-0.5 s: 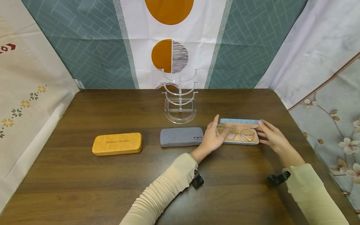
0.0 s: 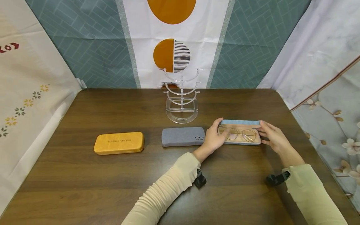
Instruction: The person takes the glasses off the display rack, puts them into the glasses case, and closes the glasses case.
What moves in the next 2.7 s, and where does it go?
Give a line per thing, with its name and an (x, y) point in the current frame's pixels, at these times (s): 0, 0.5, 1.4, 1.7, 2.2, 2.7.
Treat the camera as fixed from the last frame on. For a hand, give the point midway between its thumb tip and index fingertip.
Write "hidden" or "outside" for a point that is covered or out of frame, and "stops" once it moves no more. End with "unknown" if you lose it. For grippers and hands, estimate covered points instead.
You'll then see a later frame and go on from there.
left hand: (224, 123) (224, 125) (223, 132) (223, 134) stops
right hand: (260, 122) (259, 123) (257, 130) (256, 132) (257, 131) (246, 131)

